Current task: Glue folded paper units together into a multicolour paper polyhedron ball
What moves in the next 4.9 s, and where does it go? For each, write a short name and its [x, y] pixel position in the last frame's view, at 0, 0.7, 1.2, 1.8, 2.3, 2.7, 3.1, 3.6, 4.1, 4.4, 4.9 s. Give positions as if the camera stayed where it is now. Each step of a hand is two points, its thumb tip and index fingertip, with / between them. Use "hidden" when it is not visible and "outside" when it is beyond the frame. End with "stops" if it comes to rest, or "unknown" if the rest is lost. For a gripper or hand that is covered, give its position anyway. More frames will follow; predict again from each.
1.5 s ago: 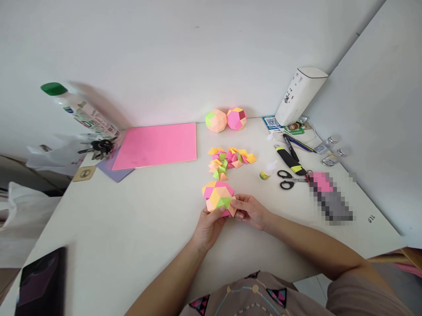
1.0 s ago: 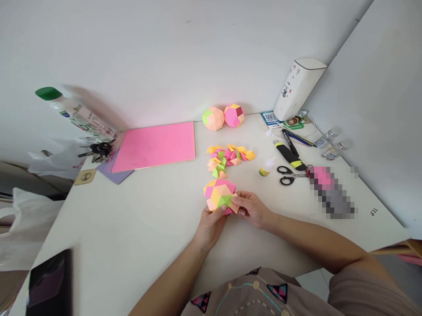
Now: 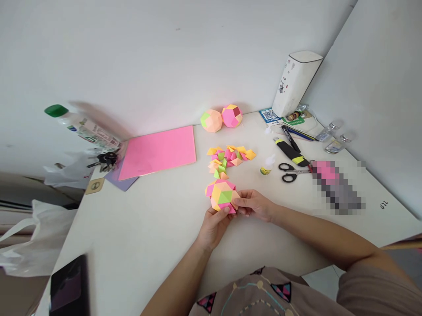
small glue bottle with yellow label: [268, 165] [268, 165] [268, 165] [267, 172] [268, 220] [262, 226] [261, 226] [262, 222] stops
right hand: [233, 199]/[238, 207] [232, 200]/[229, 199] [276, 173]/[282, 180] [262, 178]/[263, 166] [265, 222]/[266, 207] [257, 229]/[260, 223] [256, 226]/[260, 220] [255, 225]/[261, 217] [256, 224]/[261, 217] [256, 223]/[261, 217] [254, 225]/[259, 220]

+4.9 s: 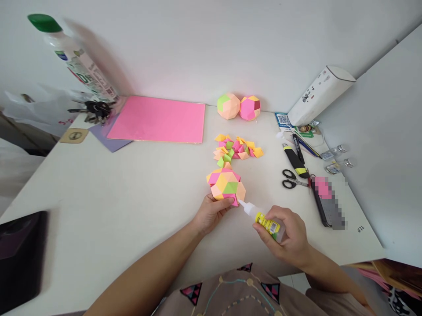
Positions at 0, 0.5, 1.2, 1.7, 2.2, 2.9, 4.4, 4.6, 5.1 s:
right hand: [258, 223]/[266, 219] [257, 225]/[264, 222] [256, 225]/[263, 224] [256, 224]/[264, 224] [257, 224]/[263, 226] [258, 225]/[263, 231] [254, 224]/[262, 209] stops

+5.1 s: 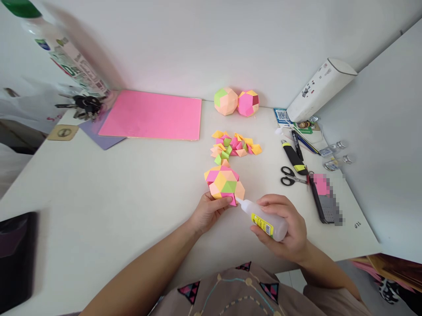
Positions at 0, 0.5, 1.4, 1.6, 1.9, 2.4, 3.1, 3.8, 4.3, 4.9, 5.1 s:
small glue bottle with yellow label: [264, 219] [263, 219] [262, 221] [261, 219] [262, 221] [263, 220] [263, 221] [263, 221] [264, 220] [271, 211] [274, 189]
right hand: [255, 225]/[261, 211] [254, 224]/[261, 211] [252, 229]/[260, 212] [251, 228]/[259, 211] [252, 230]/[260, 213] [252, 228]/[260, 211] [252, 229]/[260, 211] [251, 228]/[260, 211] [252, 227]/[262, 211] [262, 216]/[272, 201] [280, 191]/[278, 184]

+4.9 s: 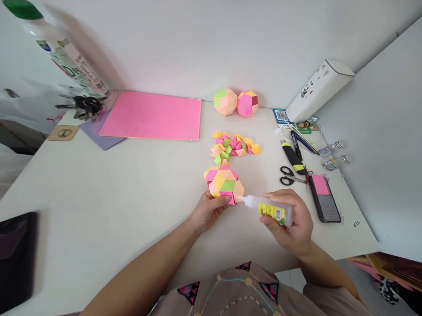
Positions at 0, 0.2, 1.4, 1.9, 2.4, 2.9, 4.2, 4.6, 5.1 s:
partly assembled multicolour paper ball: [224, 183] [224, 183] [240, 203] [249, 227] [248, 222] [248, 220] [249, 223] [249, 223] [249, 230]
small glue bottle with yellow label: [270, 210] [273, 189] [279, 181] stops
left hand: [231, 197]/[233, 192] [230, 196]/[230, 189] [239, 213]/[241, 211] [240, 227]/[218, 251] [234, 217]/[243, 206] [230, 219]/[247, 212] [229, 217]/[246, 212] [229, 219]/[247, 215] [232, 221]/[248, 216]
right hand: [262, 215]/[272, 199] [280, 190]/[277, 183] [251, 219]/[248, 225] [264, 218]/[262, 220] [260, 221]/[258, 224] [255, 222]/[254, 227] [262, 227]/[253, 231] [262, 229]/[254, 233] [258, 232]/[250, 234]

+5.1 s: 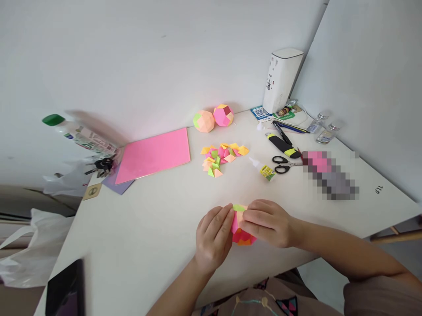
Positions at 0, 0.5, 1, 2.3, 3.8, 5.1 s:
partly assembled multicolour paper ball: [242, 225] [243, 231] [241, 228] [244, 236] [236, 227] [234, 223]
left hand: [229, 222]/[238, 212] [230, 225]/[239, 213] [229, 222]/[239, 211] [233, 227]/[240, 215] [221, 223]/[228, 210] [234, 223]/[222, 210]
right hand: [247, 223]/[242, 228] [249, 224]/[243, 230] [247, 220]/[242, 224] [245, 226]/[239, 229] [338, 168]/[319, 152] [243, 215]/[236, 217]

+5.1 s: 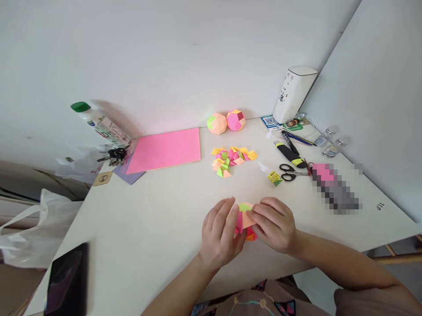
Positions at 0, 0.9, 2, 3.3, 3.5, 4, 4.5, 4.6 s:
partly assembled multicolour paper ball: [245, 221] [247, 221] [243, 217] [234, 202] [234, 202] [231, 201] [240, 210] [241, 205]
left hand: [243, 222]/[238, 207] [250, 236]/[247, 217] [239, 222]/[233, 201] [230, 197]/[237, 194] [230, 200]/[238, 198] [229, 199]/[235, 203] [226, 196]/[238, 202] [224, 195]/[240, 200]
right hand: [254, 215]/[248, 216] [258, 221]/[251, 219] [258, 218]/[253, 222] [245, 206]/[242, 184] [246, 205]/[241, 187] [246, 210]/[242, 196] [250, 213]/[242, 186] [251, 207]/[244, 183]

